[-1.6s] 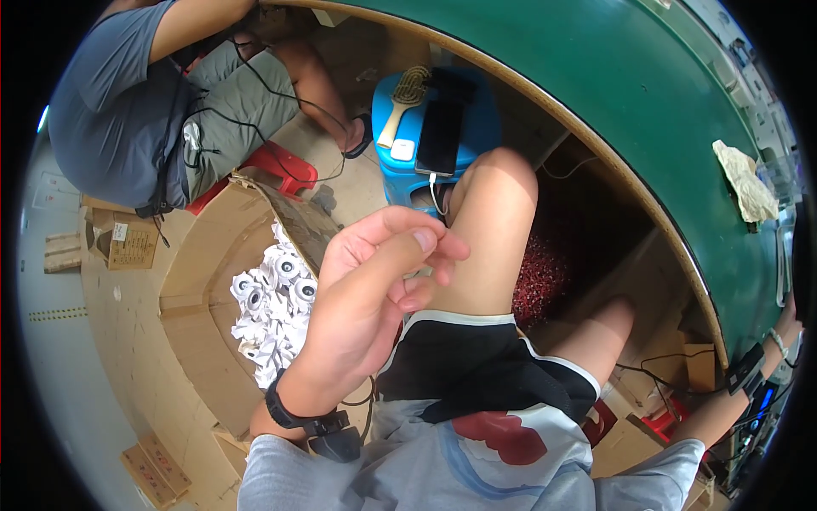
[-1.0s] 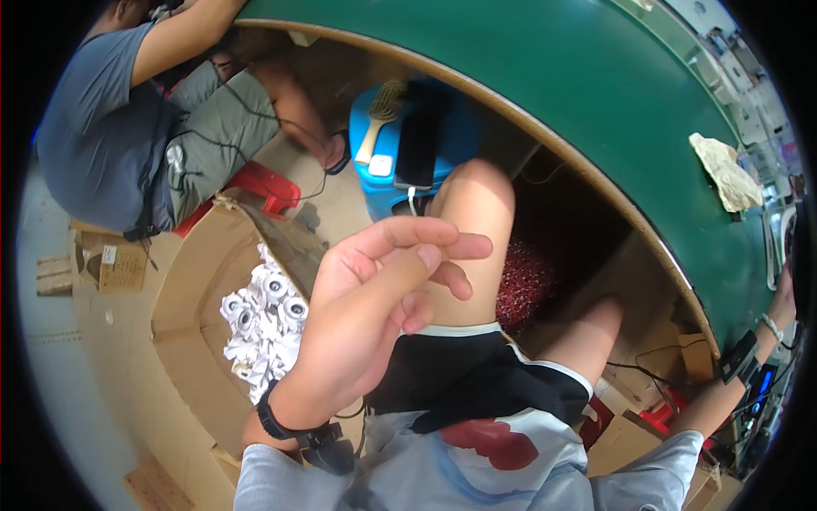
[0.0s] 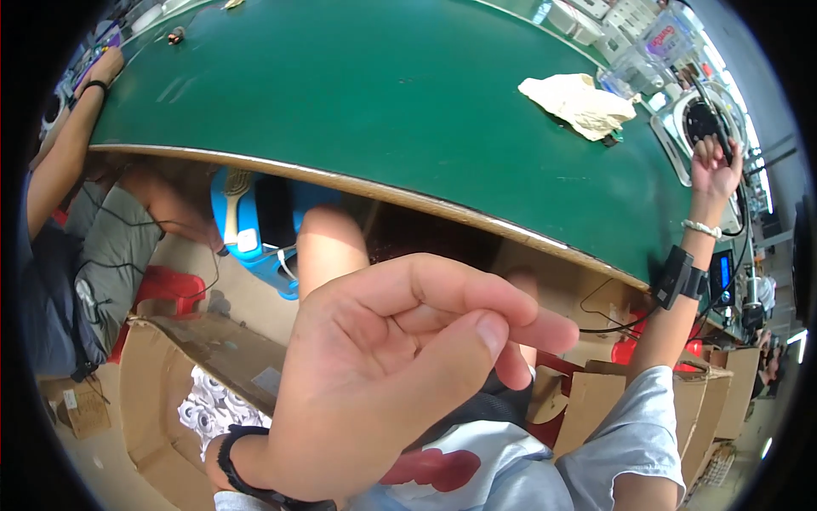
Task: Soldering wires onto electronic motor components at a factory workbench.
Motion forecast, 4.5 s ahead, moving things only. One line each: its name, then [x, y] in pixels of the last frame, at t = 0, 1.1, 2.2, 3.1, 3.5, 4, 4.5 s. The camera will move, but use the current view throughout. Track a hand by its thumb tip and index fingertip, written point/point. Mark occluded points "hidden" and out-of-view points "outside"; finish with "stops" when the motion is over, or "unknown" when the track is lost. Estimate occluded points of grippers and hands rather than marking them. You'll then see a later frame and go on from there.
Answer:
pale yellow cloth: [578, 103] [578, 103] [578, 103] [578, 103] [578, 103] [578, 103] [596, 108]
left hand: [509, 308]/[514, 314] [576, 285]/[593, 287] [502, 223]/[521, 226] [505, 216]/[521, 209] [492, 212]/[506, 207] [514, 201]/[519, 191] [585, 97]/[566, 101]

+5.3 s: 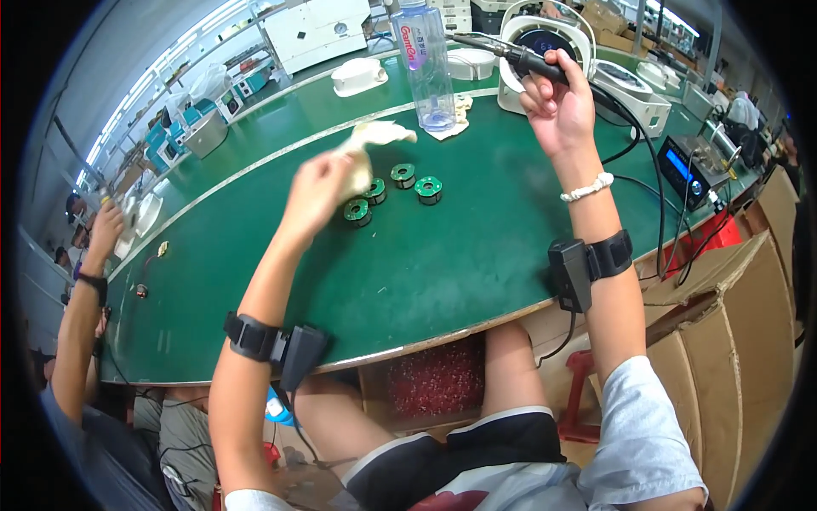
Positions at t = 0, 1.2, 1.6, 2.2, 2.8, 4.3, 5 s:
black soldering iron: [526, 61] [521, 62] [519, 63] [498, 61] [477, 59] [488, 76] [489, 78]
pale yellow cloth: [364, 148] [399, 171] [354, 171] [375, 190] [420, 197] hidden hidden
bunch of green motor stators: [392, 193] hidden hidden hidden [465, 254] [772, 328] hidden
left hand: [344, 160]/[351, 176] [413, 181]/[391, 174] [374, 166]/[354, 171] [384, 215]/[371, 195] [449, 209]/[448, 191] [781, 243]/[776, 279] [549, 432]/[553, 419]

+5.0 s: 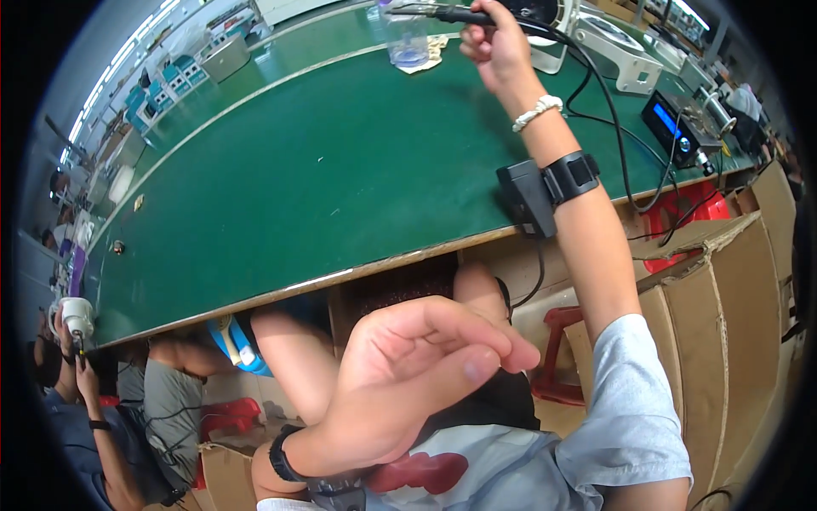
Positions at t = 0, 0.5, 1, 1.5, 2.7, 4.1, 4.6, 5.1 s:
black soldering iron: [457, 14] [473, 43] [532, 190] [510, 181] [496, 187] stops
left hand: [490, 360]/[497, 346] [337, 358]/[365, 334] [320, 369]/[391, 291] [293, 377]/[385, 292] [274, 417]/[352, 368] [247, 458]/[326, 352] unknown
right hand: [495, 5]/[492, 16] [548, 44]/[502, 35] [578, 215]/[570, 217] [546, 205]/[558, 195] [319, 401]/[305, 380] [351, 353]/[327, 361] [351, 364]/[351, 367] [374, 344]/[370, 338]

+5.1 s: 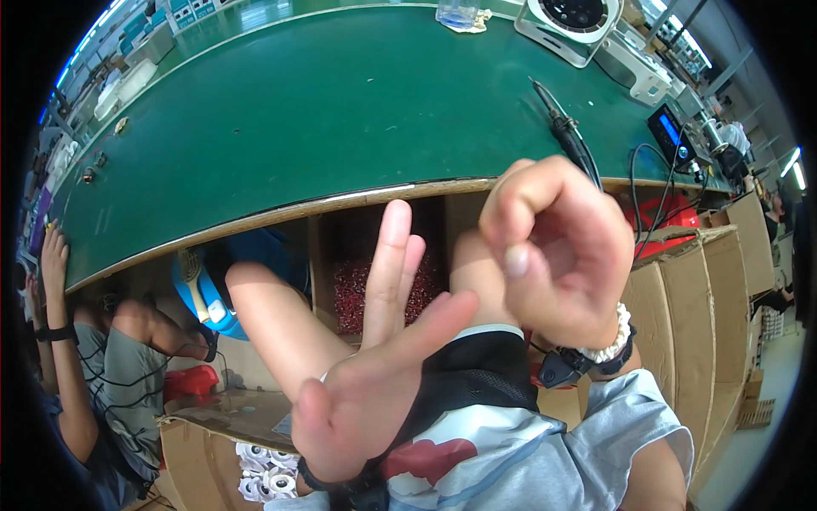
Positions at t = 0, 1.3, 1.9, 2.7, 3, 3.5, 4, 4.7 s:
left hand: [288, 388]/[472, 291] [431, 340]/[441, 326] [403, 306]/[409, 297] [389, 304]/[410, 298] [384, 288]/[408, 294] [378, 289]/[407, 280] [384, 294]/[410, 288] [370, 305]/[388, 296]
right hand: [500, 242]/[510, 228] [441, 333]/[471, 309] [426, 300]/[435, 290] [409, 290]/[430, 282] [406, 275]/[425, 273] [404, 266]/[416, 265] [408, 274]/[417, 278] [444, 322]/[446, 324]

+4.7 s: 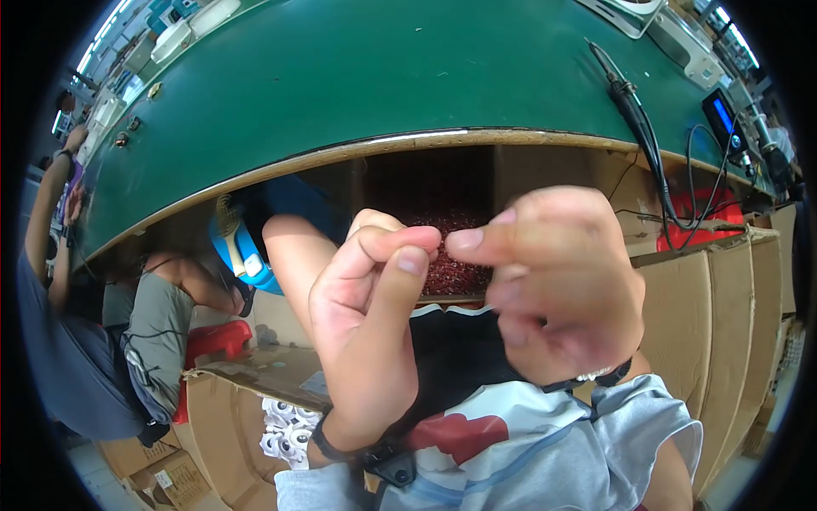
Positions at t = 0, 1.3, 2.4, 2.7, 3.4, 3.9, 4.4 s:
left hand: [413, 254]/[434, 245] [377, 308]/[470, 198] [400, 302]/[480, 214] [380, 295]/[455, 204] [349, 284]/[307, 257] [346, 303]/[317, 278] [353, 328]/[328, 302]
right hand: [497, 277]/[499, 280] [498, 326]/[508, 302] [508, 299]/[516, 302] [515, 282]/[499, 280] [458, 220]/[456, 214] [515, 216]/[517, 200] [519, 222]/[519, 202]

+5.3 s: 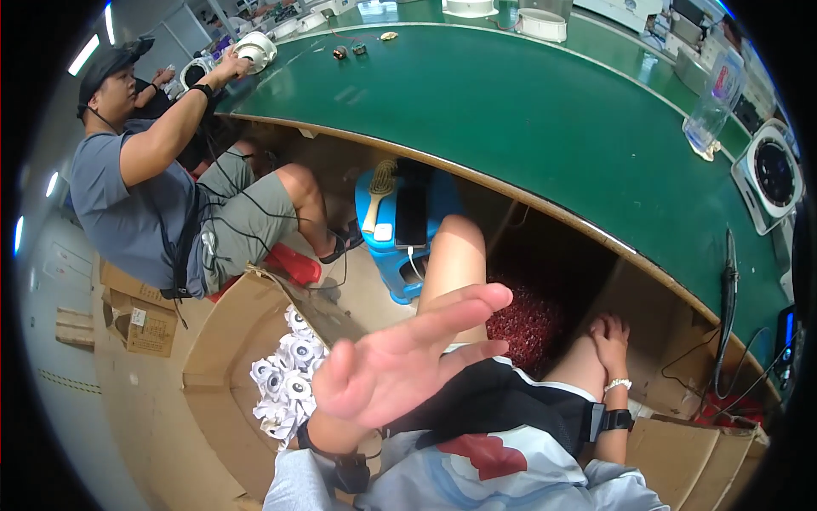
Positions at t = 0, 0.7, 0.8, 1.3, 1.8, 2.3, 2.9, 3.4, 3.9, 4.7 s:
left hand: [336, 346]/[484, 296] [613, 315]/[626, 314] [616, 316]/[628, 315] [581, 291]/[596, 291] [631, 479]/[644, 479] [648, 399]/[651, 397] [657, 389]/[657, 392] [647, 350]/[641, 355] [624, 337]/[621, 343] [623, 309]/[620, 310]
right hand: [597, 330]/[603, 316] [595, 333]/[604, 318] [594, 332]/[603, 317] [589, 337]/[601, 321] [592, 341]/[606, 320] [590, 363]/[601, 342] unknown

